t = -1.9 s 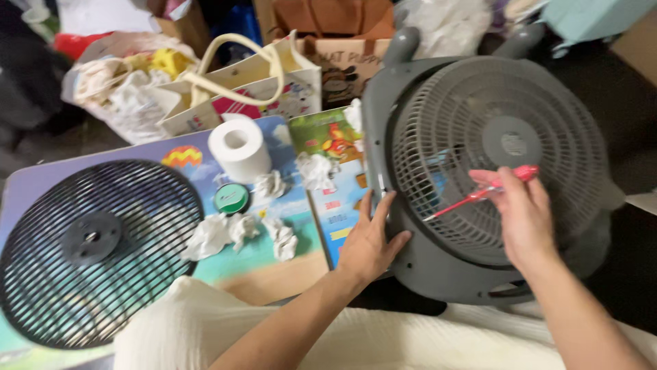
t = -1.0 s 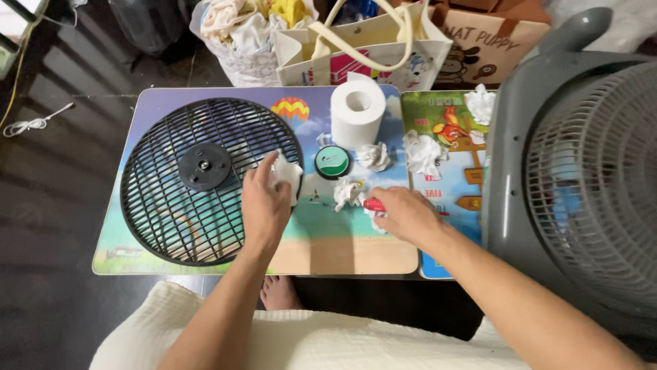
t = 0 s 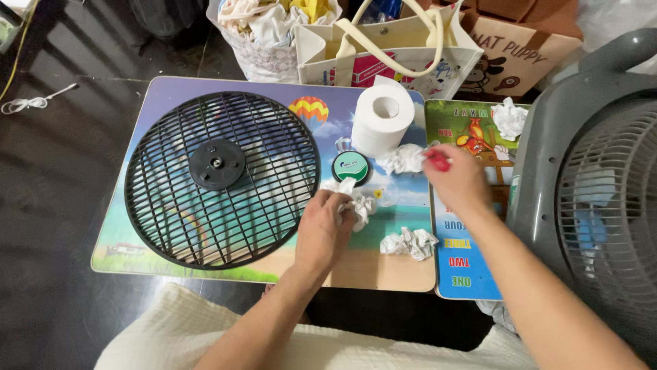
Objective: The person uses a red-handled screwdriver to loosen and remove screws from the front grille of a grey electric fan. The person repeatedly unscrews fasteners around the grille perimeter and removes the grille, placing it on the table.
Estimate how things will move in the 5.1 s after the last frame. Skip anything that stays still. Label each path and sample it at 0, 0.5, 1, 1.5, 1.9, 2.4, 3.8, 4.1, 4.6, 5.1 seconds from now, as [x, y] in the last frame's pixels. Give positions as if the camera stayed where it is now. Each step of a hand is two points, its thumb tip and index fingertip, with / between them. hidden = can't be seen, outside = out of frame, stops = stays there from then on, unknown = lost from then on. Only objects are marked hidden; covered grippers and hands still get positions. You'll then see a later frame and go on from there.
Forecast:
red-handled screwdriver: [436, 159] [437, 163] [412, 157] [422, 83] [377, 129] [363, 182] [591, 169] outside outside outside
grey electric fan: [601, 200] [601, 200] [601, 200] [601, 200] [601, 200] [601, 200] [601, 200] [601, 200] outside outside
round black fan grille: [221, 178] [221, 178] [224, 175] [216, 174] [226, 160] stops
white toilet paper roll: [382, 120] [382, 120] [382, 120] [397, 72] [358, 115] [358, 107] stops
large crumpled white tissue: [340, 191] [361, 191] [356, 212] stops
crumpled white tissue: [362, 208] [372, 221] [383, 229] [383, 229] [383, 229] [386, 237] [384, 246] [384, 246] hidden hidden
round green-lidded tin: [350, 168] [350, 168] [350, 168] [350, 168] [350, 168] [344, 190] [366, 167] stops
left hand: [351, 215]/[349, 203] [366, 229]/[366, 203] [305, 211]/[283, 167] [297, 225]/[280, 171] [322, 203]/[308, 173] [366, 238]/[370, 229] [357, 182]/[353, 180] [451, 186]/[447, 186] [608, 158]/[592, 148] [568, 217]/[564, 207]
right hand: [425, 165]/[431, 158] [421, 172]/[423, 163] [399, 161]/[403, 130] [395, 88]/[416, 72] [359, 135]/[377, 96] [337, 207]/[345, 162] [570, 151]/[571, 153] outside outside outside

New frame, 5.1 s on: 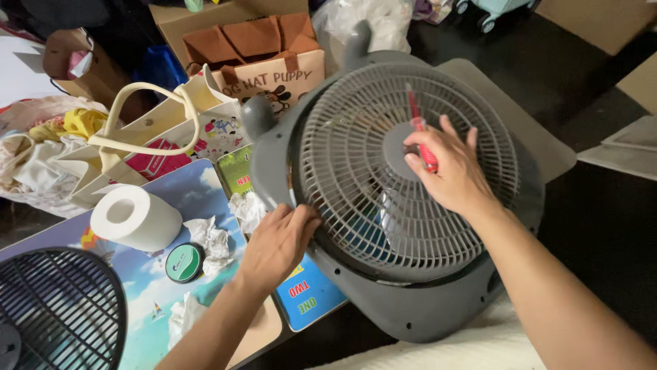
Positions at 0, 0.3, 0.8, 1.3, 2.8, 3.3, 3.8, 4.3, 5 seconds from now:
red-handled screwdriver: [422, 139] [409, 140] [329, 199] [334, 198] [332, 208] [332, 209] [331, 212] stops
grey electric fan: [402, 185] [395, 185] [382, 189] [389, 184] stops
left hand: [318, 227]/[312, 220] [309, 241]/[305, 234] [282, 234]/[283, 224] [283, 219]/[281, 210] [285, 213]/[279, 200] [286, 218]/[281, 202] [289, 219]/[283, 205] [293, 225]/[285, 210] [298, 247]/[288, 219]
right hand: [409, 161]/[411, 142] [396, 160]/[395, 141] [319, 208]/[323, 193] [319, 202]/[327, 198] [319, 214]/[327, 207] [317, 216]/[326, 207] [316, 220]/[323, 209] [316, 225]/[325, 213] [317, 223]/[324, 214]

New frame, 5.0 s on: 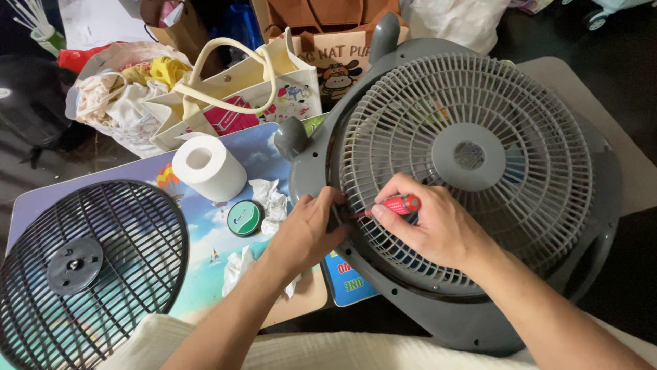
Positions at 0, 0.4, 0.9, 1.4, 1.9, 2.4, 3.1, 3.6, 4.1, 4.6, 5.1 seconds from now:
red-handled screwdriver: [392, 207] [397, 205] [377, 199] [367, 207] [364, 211] [360, 212] [360, 213] [355, 221] [346, 227] [350, 212] hidden
left hand: [344, 232]/[340, 202] [348, 252]/[343, 227] [354, 258]/[352, 232] [351, 255]/[348, 226] [350, 257]/[348, 224] [351, 257]/[346, 223] [350, 255]/[346, 221] [351, 254]/[345, 222] [351, 254]/[345, 222] [353, 256]/[343, 220] [351, 269]/[358, 232]
right hand: [377, 213]/[384, 205] [385, 209]/[392, 201] [362, 213]/[374, 191] [353, 218]/[363, 197] [353, 222]/[361, 201] [349, 224]/[357, 202] [350, 227]/[358, 204] [357, 232]/[345, 211] [351, 240]/[346, 225] [350, 222]/[350, 215] [361, 224]/[342, 214]

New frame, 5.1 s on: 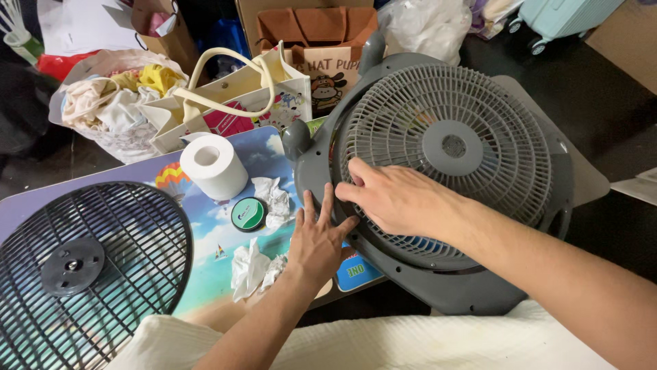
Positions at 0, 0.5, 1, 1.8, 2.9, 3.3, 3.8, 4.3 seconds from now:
right hand: [368, 204]/[352, 194] [366, 197]/[335, 185] [352, 201]/[336, 183] [345, 190]/[335, 171] [341, 210]/[328, 195] [352, 189]/[347, 181] [373, 194]/[325, 174] [369, 195]/[337, 180]

